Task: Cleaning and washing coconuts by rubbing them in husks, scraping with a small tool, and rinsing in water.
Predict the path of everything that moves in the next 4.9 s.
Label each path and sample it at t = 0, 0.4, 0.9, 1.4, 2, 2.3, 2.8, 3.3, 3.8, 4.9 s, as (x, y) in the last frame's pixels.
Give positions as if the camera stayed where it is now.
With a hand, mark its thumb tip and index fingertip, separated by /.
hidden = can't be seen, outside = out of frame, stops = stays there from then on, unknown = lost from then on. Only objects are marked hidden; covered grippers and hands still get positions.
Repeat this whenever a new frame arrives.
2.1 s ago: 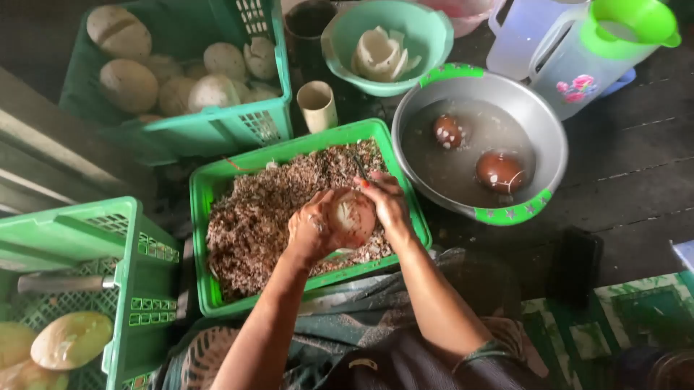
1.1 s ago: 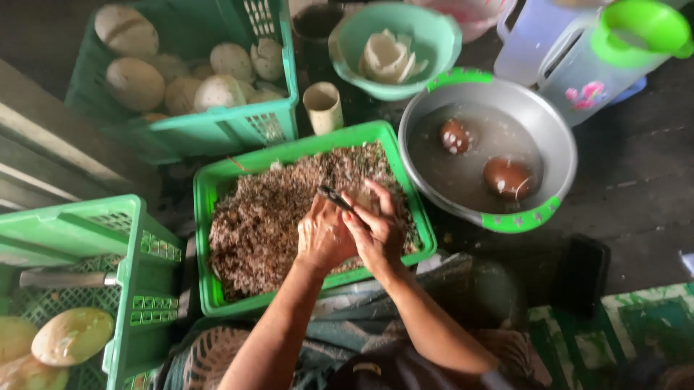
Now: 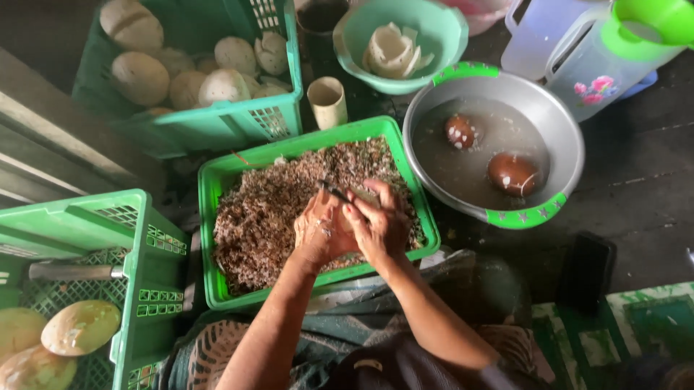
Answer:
small dark scraping tool: (336, 193) (353, 189) (364, 187) (361, 195) (346, 200) (375, 200) (387, 179) (391, 174) (389, 174) (367, 181)
left hand: (343, 216)/(338, 177) (372, 238)/(351, 193) (345, 211)/(357, 186) (370, 244)/(348, 199) (359, 219)/(344, 196) (373, 227)/(343, 201) (377, 243)/(346, 198) (379, 241)/(361, 180) (378, 242)/(344, 187) (379, 241)/(354, 177)
right hand: (347, 206)/(346, 194) (359, 204)/(360, 194) (367, 189)/(364, 187) (369, 200)/(368, 206) (354, 211)/(353, 202) (367, 211)/(367, 211) (377, 185)/(374, 184) (387, 183)/(380, 176) (385, 182)/(376, 179) (369, 195)/(367, 194)

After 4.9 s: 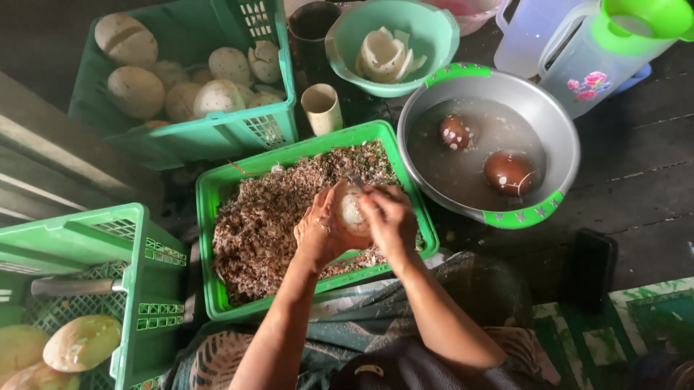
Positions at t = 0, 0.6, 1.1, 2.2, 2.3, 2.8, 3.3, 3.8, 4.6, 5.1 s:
small dark scraping tool: (359, 185) (372, 183) (342, 183) (337, 187) (330, 191) (348, 200) (379, 179) (318, 217) (361, 185) (361, 179)
left hand: (373, 244)/(347, 181) (360, 246)/(348, 180) (373, 243)/(340, 186) (376, 245)/(345, 181) (375, 247)/(346, 185) (370, 237)/(332, 185) (374, 244)/(341, 181) (356, 232)/(349, 189) (368, 250)/(337, 184) (365, 247)/(345, 187)
right hand: (362, 199)/(360, 198) (367, 190)/(364, 193) (353, 197)/(354, 195) (352, 202)/(347, 192) (341, 200)/(340, 195) (357, 211)/(353, 200) (370, 188)/(364, 183) (338, 222)/(335, 209) (366, 202)/(357, 209) (367, 182)/(362, 188)

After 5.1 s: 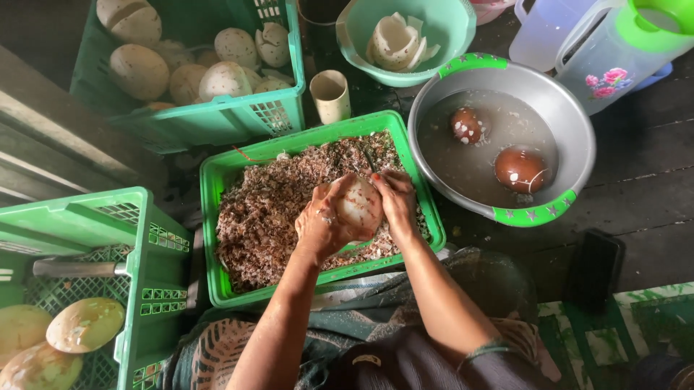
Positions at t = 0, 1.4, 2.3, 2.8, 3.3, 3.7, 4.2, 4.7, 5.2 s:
peeled white coconut: (356, 206) (325, 196) (453, 159) (448, 158) (462, 160) (450, 177) (460, 184) (458, 181) (487, 138)
small dark scraping tool: (370, 170) (393, 182) (503, 163) (512, 176) (506, 179) (510, 181) (521, 180) (521, 180) (516, 173)
left hand: (372, 239)/(354, 177) (305, 196)/(308, 174) (465, 180)/(465, 139) (467, 129)/(448, 138) (470, 121)/(455, 129) (443, 141)/(430, 154) (467, 159)/(474, 158) (484, 171)/(470, 151) (467, 92)/(490, 111)
right hand: (375, 174)/(369, 179) (389, 173)/(380, 172) (502, 159)/(502, 151) (521, 170)/(518, 159) (513, 172)/(510, 165) (515, 175)/(515, 168) (521, 175)/(525, 168) (525, 170)/(527, 168) (524, 166)/(524, 168)

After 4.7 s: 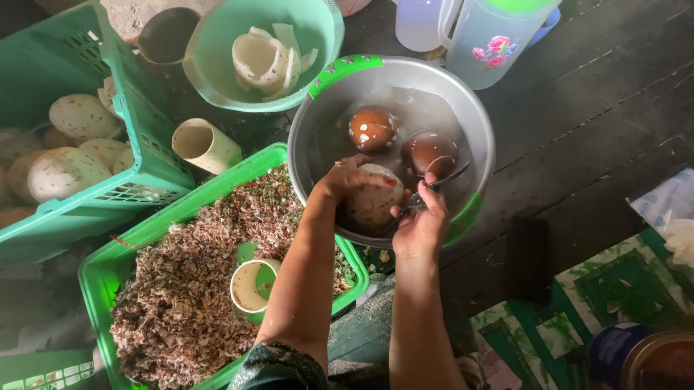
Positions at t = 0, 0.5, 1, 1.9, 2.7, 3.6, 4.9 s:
peeled white coconut: (372, 197) (379, 153) (373, 149) (330, 159) (119, 138) outside outside
small dark scraping tool: (425, 192) (417, 186) (405, 190) hidden hidden hidden (455, 156)
large brown coconut: (432, 155) (432, 155) (432, 155) (432, 155) (432, 155) (432, 155) (386, 147)
left hand: (389, 187)/(374, 163) (331, 118)/(371, 125) (379, 164)/(339, 123) (351, 220)/(275, 147) (101, 137)/(26, 186) (345, 180)/(344, 180) (403, 175)/(374, 115)
right hand: (423, 182)/(430, 175) (420, 180)/(427, 174) (407, 175)/(409, 168) (359, 179)/(363, 179) (364, 193)/(368, 195) (360, 192)/(362, 191) (437, 160)/(451, 152)

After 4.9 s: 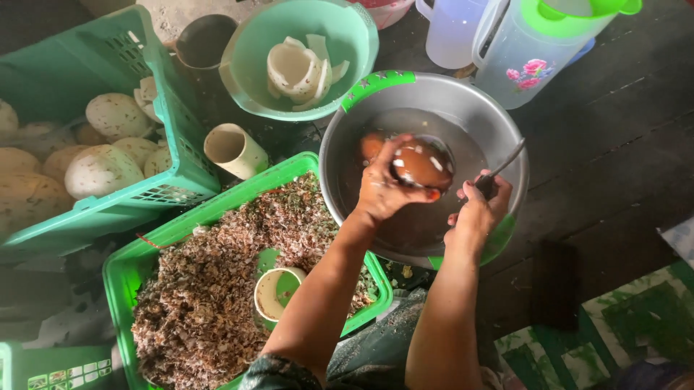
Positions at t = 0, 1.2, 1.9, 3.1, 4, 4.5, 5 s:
small dark scraping tool: (490, 180) (418, 170) (276, 234) (267, 305) (270, 261) (281, 257) (248, 292)
large brown coconut: (421, 166) (366, 185) (281, 276) (283, 287) (288, 285) (289, 280) (280, 290)
left hand: (438, 196)/(412, 134) (307, 169)/(339, 147) (304, 318)/(254, 267) (260, 321)/(251, 281) (298, 345)/(260, 287) (301, 341)/(259, 279) (285, 315)/(259, 285)
right hand: (471, 182)/(486, 175) (425, 162)/(416, 167) (283, 242)/(282, 239) (263, 324)/(262, 320) (272, 274)/(266, 265) (285, 273)/(282, 264) (263, 310)/(254, 295)

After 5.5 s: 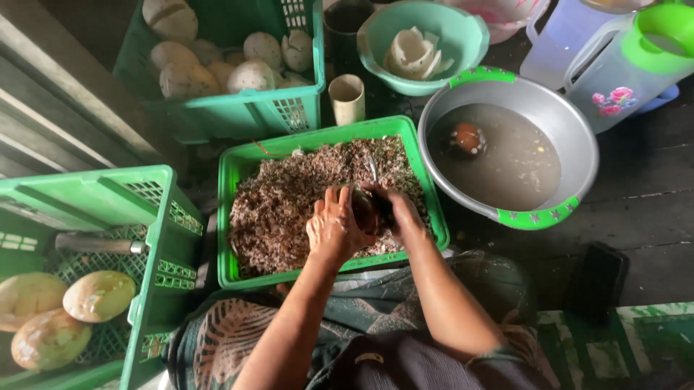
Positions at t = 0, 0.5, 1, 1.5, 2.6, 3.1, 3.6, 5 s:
small dark scraping tool: (375, 180) (364, 179) (339, 188) (345, 195) (334, 188) (326, 212) (366, 171) (345, 186)
large brown coconut: (361, 212) (356, 212) (347, 217) (343, 220) (344, 218) (345, 213) (358, 212) (346, 215)
left hand: (376, 246)/(350, 191) (374, 243)/(349, 193) (367, 232)/(343, 192) (369, 238)/(345, 188) (362, 229)/(345, 190) (367, 227)/(352, 191) (367, 245)/(352, 186) (368, 235)/(347, 189)
right hand: (362, 183)/(361, 187) (368, 188)/(363, 181) (347, 207)/(342, 196) (345, 220)/(341, 208) (343, 207)/(339, 192) (340, 219)/(337, 203) (364, 177)/(356, 176) (350, 198)/(346, 196)

